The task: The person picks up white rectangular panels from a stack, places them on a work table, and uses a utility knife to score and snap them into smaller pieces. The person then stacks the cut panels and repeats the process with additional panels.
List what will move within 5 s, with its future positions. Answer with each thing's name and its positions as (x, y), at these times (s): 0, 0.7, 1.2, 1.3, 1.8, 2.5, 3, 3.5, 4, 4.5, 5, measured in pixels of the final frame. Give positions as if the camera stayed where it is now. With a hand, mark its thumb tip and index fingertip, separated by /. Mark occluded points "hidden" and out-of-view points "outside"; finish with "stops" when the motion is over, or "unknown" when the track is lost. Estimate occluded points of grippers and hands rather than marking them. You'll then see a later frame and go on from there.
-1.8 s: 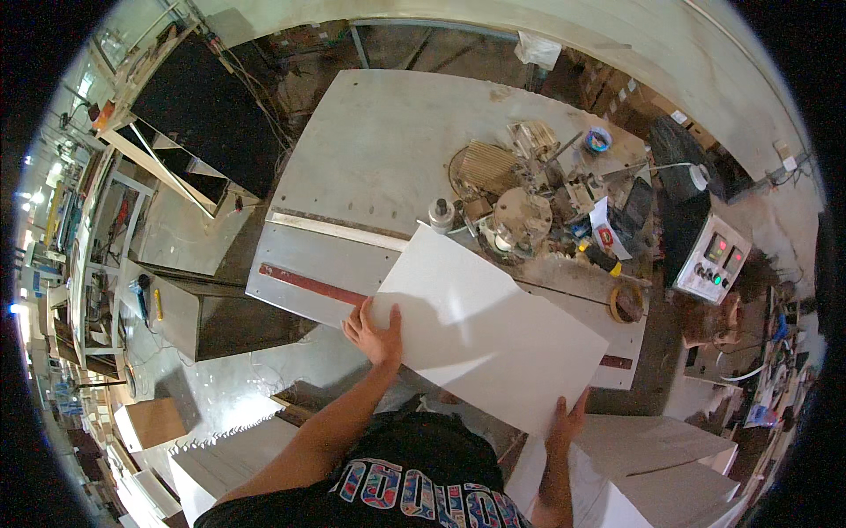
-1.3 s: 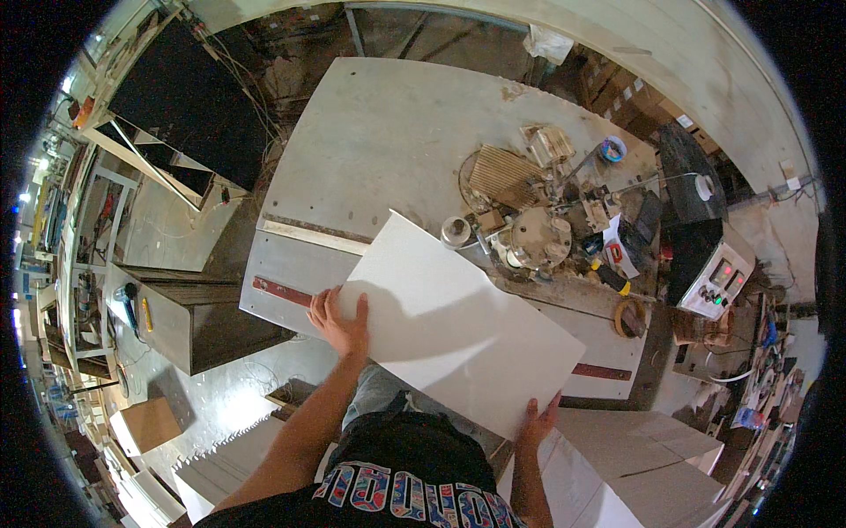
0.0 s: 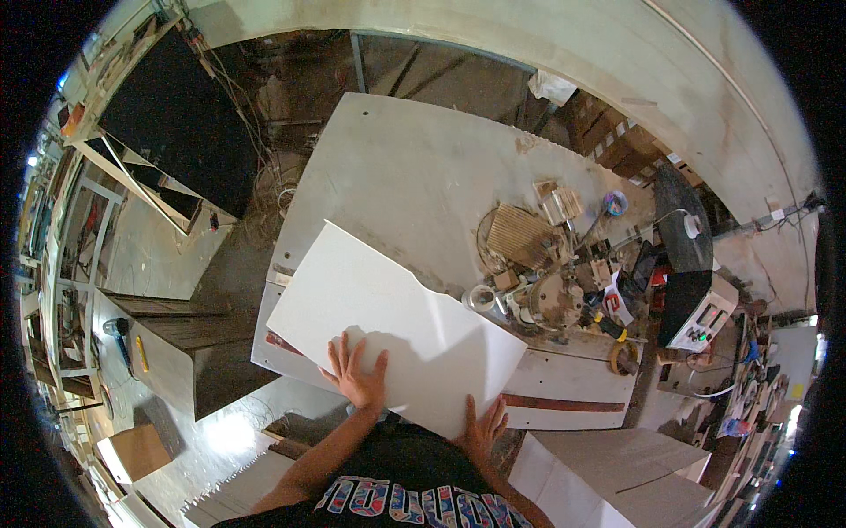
white notched rectangular panel: (394, 330) (354, 316) (330, 303) (327, 302) (339, 299) (422, 354) (413, 392) (380, 391) (367, 384) (370, 380) (461, 416)
left hand: (385, 356)/(364, 343) (275, 300)/(240, 292) (251, 302)/(229, 305) (249, 303)/(229, 307) (237, 306)/(239, 309) (279, 319)/(284, 301) (244, 329)/(275, 322) (243, 327)/(278, 324) (253, 328)/(282, 327) (283, 329)/(283, 319) (298, 339)/(270, 312)
right hand: (442, 433)/(470, 398) (417, 409)/(434, 374) (396, 381)/(422, 341) (394, 366)/(420, 329) (473, 329)/(473, 313) (576, 376)/(572, 360) (636, 412)/(639, 394) (463, 417)/(469, 400) (443, 403)/(455, 393) (413, 398)/(438, 377) (342, 395)/(371, 340)

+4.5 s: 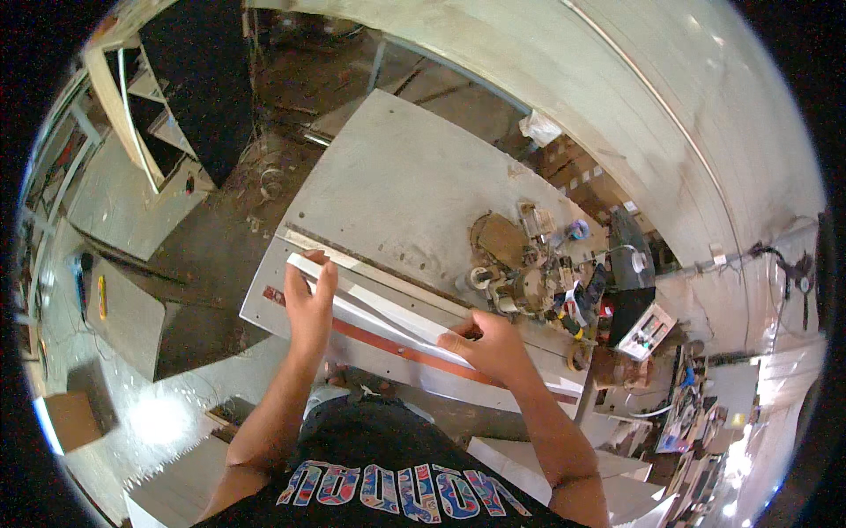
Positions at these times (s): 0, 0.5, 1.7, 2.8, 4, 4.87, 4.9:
white notched rectangular panel: (403, 323) (484, 356) (423, 340) (415, 375) outside outside outside
left hand: (328, 264)/(322, 259) (336, 278)/(305, 252) (300, 278)/(300, 267) (313, 450)/(280, 450) outside outside outside
right hand: (441, 342)/(456, 329) (396, 323)/(435, 272) (506, 387)/(513, 375) (529, 360)/(518, 342) outside outside outside

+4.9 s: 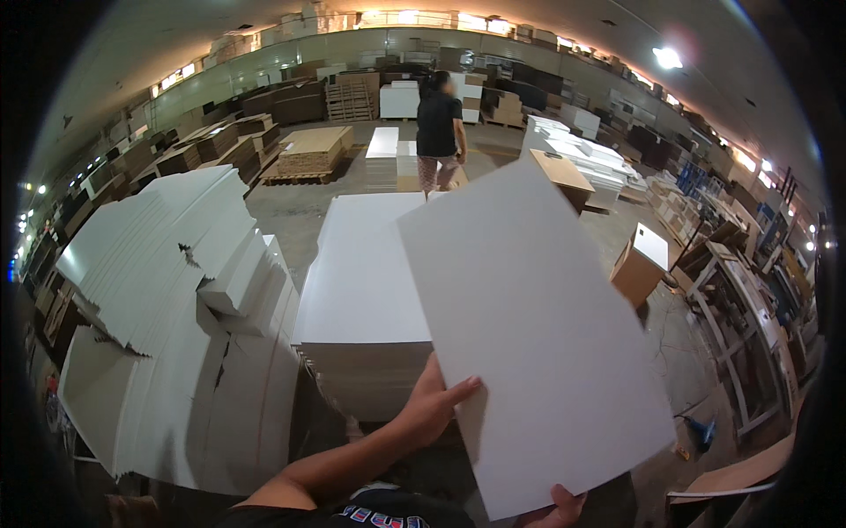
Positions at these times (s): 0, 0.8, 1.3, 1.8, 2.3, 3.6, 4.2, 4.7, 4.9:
white notched rectangular panel: (535, 337) (511, 316) (489, 263) (487, 251) (487, 262) (490, 262) (479, 246) stops
left hand: (479, 377)/(462, 349) (421, 279)/(481, 275) (418, 282)/(465, 284) (464, 306)/(469, 294) (444, 340)/(429, 328) (471, 339)/(462, 323) (469, 336)/(462, 325) (330, 425)/(321, 410) (232, 458)/(221, 450)
right hand: (553, 488)/(570, 458) (574, 413)/(573, 401) (552, 331)/(529, 317) (536, 316)/(522, 304) (532, 331)/(516, 311) (530, 336)/(517, 315) (534, 334)/(522, 314) (429, 332)/(414, 314) (287, 370)/(262, 363)

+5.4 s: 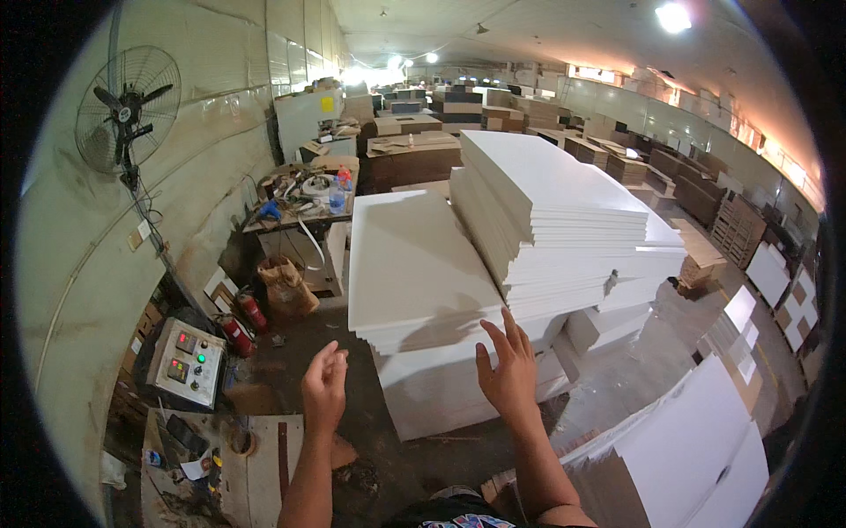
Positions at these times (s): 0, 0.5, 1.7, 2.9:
white notched rectangular panel: (412, 257) (407, 262) (222, 440) outside
left hand: (339, 357)/(337, 347) (336, 314)/(343, 319) (270, 526)/(255, 519) outside
right hand: (484, 350)/(489, 325) (468, 360)/(476, 342) (360, 483)/(339, 465) outside

